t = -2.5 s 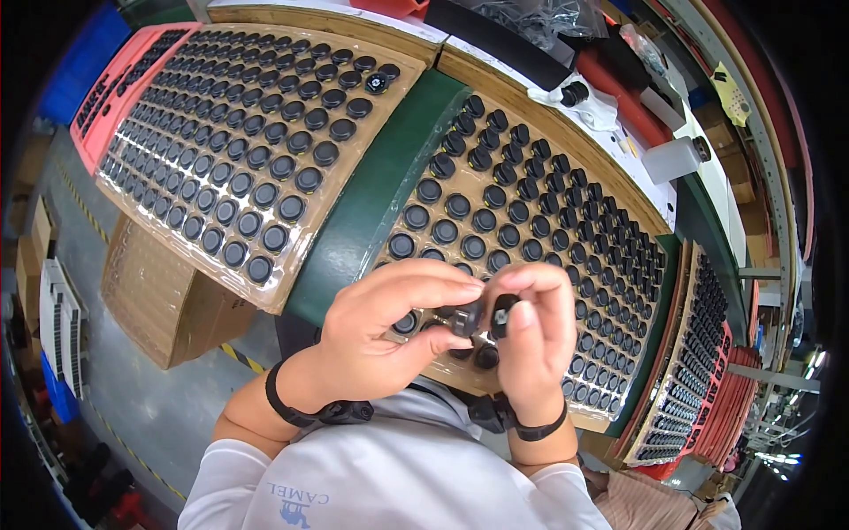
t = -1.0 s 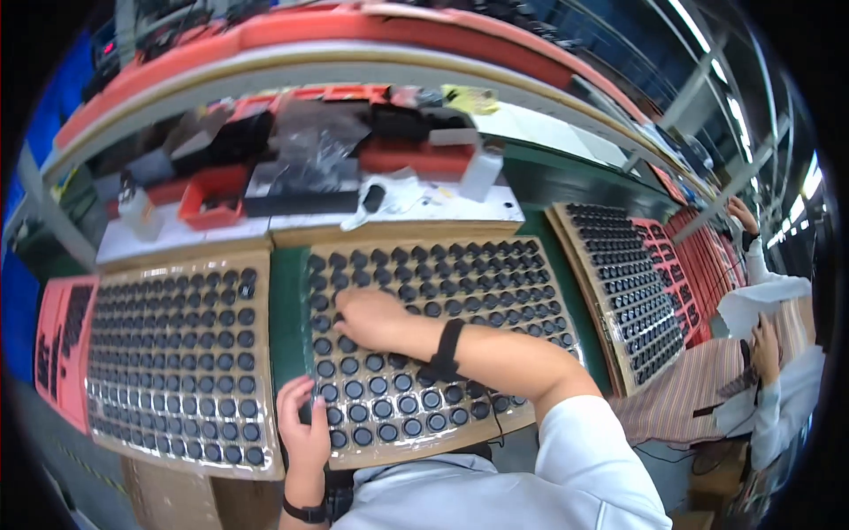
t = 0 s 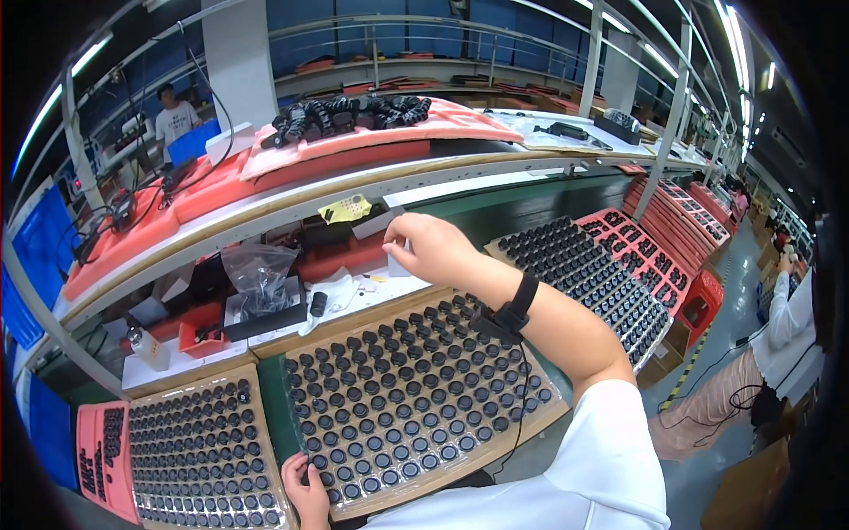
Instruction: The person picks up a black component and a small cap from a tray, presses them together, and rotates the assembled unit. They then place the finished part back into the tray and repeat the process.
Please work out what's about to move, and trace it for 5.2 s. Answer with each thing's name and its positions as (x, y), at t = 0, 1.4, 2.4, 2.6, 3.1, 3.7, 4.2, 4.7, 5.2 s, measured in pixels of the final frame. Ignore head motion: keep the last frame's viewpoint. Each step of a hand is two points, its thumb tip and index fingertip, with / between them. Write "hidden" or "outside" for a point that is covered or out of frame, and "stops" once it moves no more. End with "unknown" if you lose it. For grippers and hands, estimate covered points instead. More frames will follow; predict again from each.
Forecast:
stack of black oval caps: hidden (420, 101) (347, 423) (365, 481) (347, 473) (274, 436) (311, 420) (307, 433) (319, 439)
round black base: (337, 400) (337, 400) (337, 400) (337, 400) (337, 400) (341, 396) (333, 401) (334, 417) (337, 415)
right hand: (391, 248)/(395, 242) (408, 105)/(426, 112) (354, 435)/(331, 414) (371, 475)/(342, 467) (364, 467)/(351, 461) (342, 391)/(340, 379) (344, 403)/(337, 389) (353, 401)/(345, 395) (360, 398)/(353, 386)

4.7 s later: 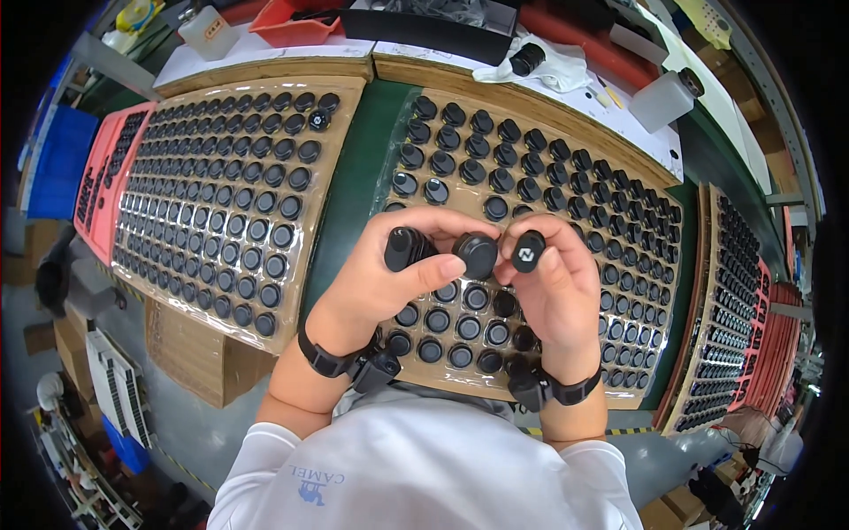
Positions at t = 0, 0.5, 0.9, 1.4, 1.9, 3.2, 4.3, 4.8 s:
stack of black oval caps: (405, 249) (419, 272) (425, 282) (425, 282) (423, 273) (435, 190) (416, 234) (422, 251)
round black base: (475, 256) (483, 256) (486, 261) (487, 261) (484, 251) hidden (462, 200) (462, 200)
small black oval cap: (528, 250) (529, 258) (528, 265) (514, 263) (501, 251) hidden (462, 197) (462, 197)
round black base: (496, 208) (496, 208) (496, 208) (496, 208) (496, 208) hidden (470, 237) (475, 249)
small black oval cap: hidden hidden hidden hidden hidden (448, 181) (529, 239) (491, 251)
left hand: (473, 271)/(485, 231) (481, 281)/(481, 229) (484, 288)/(487, 237) (484, 290)/(488, 236) (482, 279)/(480, 228) (442, 192)/(448, 176) (454, 253)/(478, 219) (473, 273)/(481, 223)
right hand: (530, 256)/(517, 229) (551, 264)/(539, 225) (528, 252)/(511, 232) (521, 255)/(520, 226) (501, 267)/(508, 232) (464, 179)/(458, 168) (554, 231)/(522, 212) (504, 242)/(504, 215)

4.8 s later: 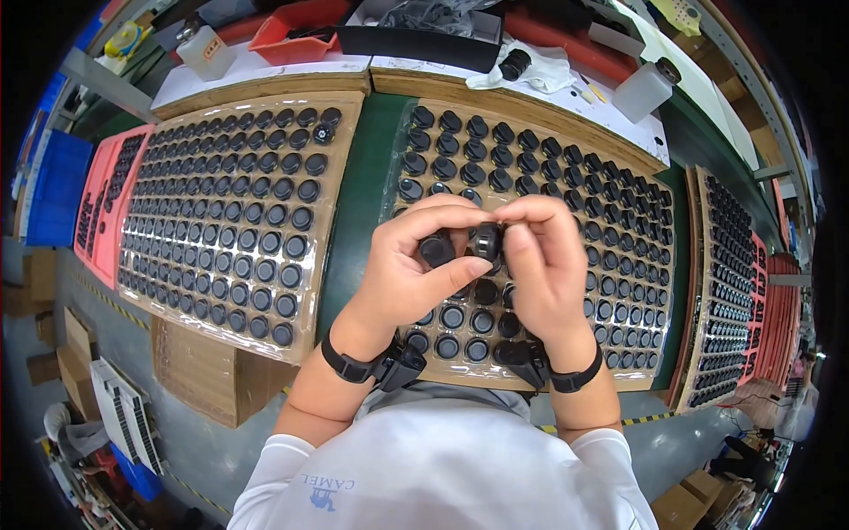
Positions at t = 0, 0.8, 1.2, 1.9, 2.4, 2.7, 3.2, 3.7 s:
stack of black oval caps: (436, 249) (436, 246) (435, 245) (453, 203) (457, 214) (449, 212) (457, 242) (439, 240)
round black base: (484, 244) (483, 237) (483, 234) (497, 207) stops
small black oval cap: (501, 241) (509, 239) (499, 235) (500, 202) stops
round black base: (523, 210) (523, 210) (523, 210) (523, 210) (523, 210) (523, 210) (493, 234) (480, 233)
small black oval cap: hidden hidden hidden hidden (492, 181) (531, 199) (512, 237) (546, 229)
right hand: (512, 233)/(509, 209) (511, 230)/(506, 211) (503, 245)/(504, 216) (502, 207)/(510, 193) (493, 202)/(492, 187) (536, 205)/(539, 190) (517, 243)/(518, 221) (570, 223)/(535, 205)

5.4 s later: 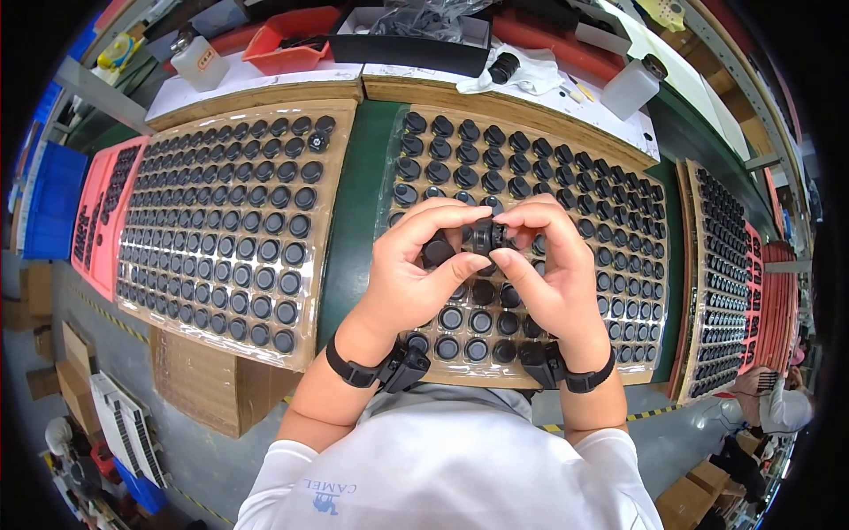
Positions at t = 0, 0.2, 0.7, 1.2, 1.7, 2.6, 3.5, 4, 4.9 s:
stack of black oval caps: (436, 249) (442, 244) (464, 222) (465, 228) (458, 223) (436, 244) (436, 251) (435, 251) (461, 228)
round black base: (482, 238) (481, 232) (521, 209) stops
small black oval cap: (499, 237) (498, 234) (524, 203) (522, 206) stops
round black base: hidden hidden hidden hidden (541, 218) (478, 239) (481, 246) (481, 247) (541, 201)
small black oval cap: hidden hidden hidden (481, 223) (549, 203) (527, 237) (517, 246) (515, 245) (551, 200)
left hand: (485, 260)/(483, 213) (487, 257)/(484, 210) (465, 233)/(476, 203) (473, 234)/(478, 198) (465, 229)/(472, 199) (487, 270)/(486, 220) (491, 275)/(480, 224) (490, 273)/(485, 224) (465, 244)/(471, 200)
right hand: (496, 254)/(505, 218) (505, 249)/(507, 219) (533, 212)/(536, 200) (494, 233)/(494, 214) (552, 207)/(557, 198) (543, 230)/(518, 217) (509, 238)/(507, 214) (517, 232)/(511, 210) (552, 215)/(554, 195)

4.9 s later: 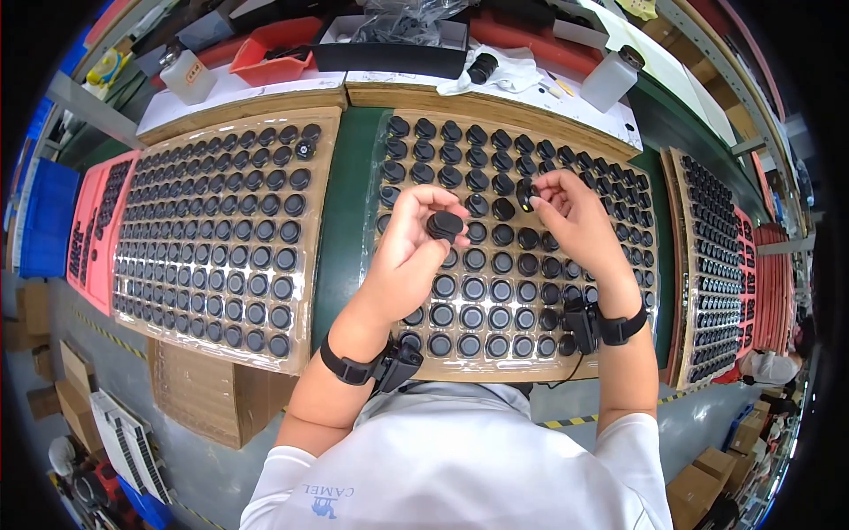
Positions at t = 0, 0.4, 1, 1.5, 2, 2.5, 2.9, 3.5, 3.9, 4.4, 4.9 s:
stack of black oval caps: (444, 225) (453, 225) (451, 234) (432, 234) (431, 247) (425, 244) (423, 246) (423, 246) (423, 244) (444, 233) (461, 235)
round black base: hidden hidden hidden (548, 213) (470, 250) (467, 246) (468, 247) (463, 242) (462, 236) (527, 192) (550, 216)
small black oval cap: hidden hidden (513, 197) (559, 210) (518, 243) (482, 246) (513, 243) (479, 238) (478, 235) (536, 193) (554, 212)
left hand: (450, 241)/(453, 198) (459, 236)/(458, 196) (462, 243)/(461, 191) (461, 235)/(467, 213) (476, 270)/(477, 227) (476, 273)/(468, 223) (475, 271)/(468, 226) (474, 267)/(467, 223) (473, 260)/(464, 217) (465, 250)/(464, 207) (464, 250)/(470, 196)
right hand: (535, 209)/(536, 189) (537, 212)/(539, 199) (516, 216)/(514, 196) (559, 224)/(560, 205) (512, 253)/(500, 227) (522, 245)/(518, 210) (494, 240)/(494, 209) (479, 240)/(485, 210) (481, 251)/(486, 217) (539, 215)/(540, 192) (560, 219)/(561, 205)

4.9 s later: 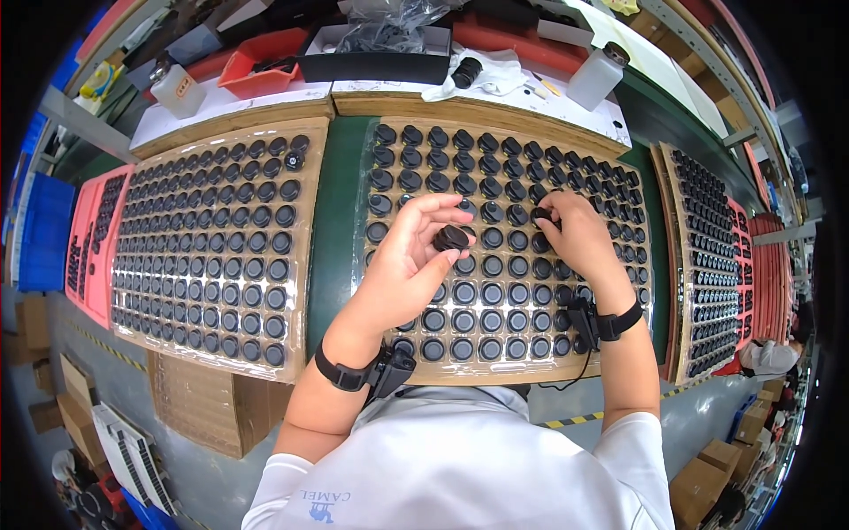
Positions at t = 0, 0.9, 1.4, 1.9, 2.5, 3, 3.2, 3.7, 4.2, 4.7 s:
stack of black oval caps: (450, 240) (418, 242) (429, 256) (422, 254) (421, 256) (419, 257) (419, 258) (415, 264) (426, 299) hidden
round black base: hidden (562, 220) (493, 243) (460, 255) (460, 253) (461, 256) (461, 257) (462, 262) (467, 291) (472, 309)
small black oval cap: hidden (566, 209) (508, 246) (509, 250) (476, 249) (489, 251) (504, 247) (478, 261) (486, 288) (491, 305)
left hand: (453, 255)/(458, 201) (435, 249)/(454, 215) (469, 263)/(472, 226) (462, 275)/(463, 233) (466, 275)/(457, 231) (467, 280)/(458, 234) (467, 280)/(460, 234) (466, 289)/(456, 237) (472, 330)/(468, 257) (469, 351)/(473, 269)
right hand: (551, 220)/(551, 206) (566, 217)/(570, 205) (513, 255)/(514, 234) (534, 233)/(494, 227) (477, 250)/(472, 228) (488, 240)/(481, 225) (495, 239)/(484, 222) (486, 277)/(487, 237) (475, 302)/(481, 271) (473, 323)/(480, 292)

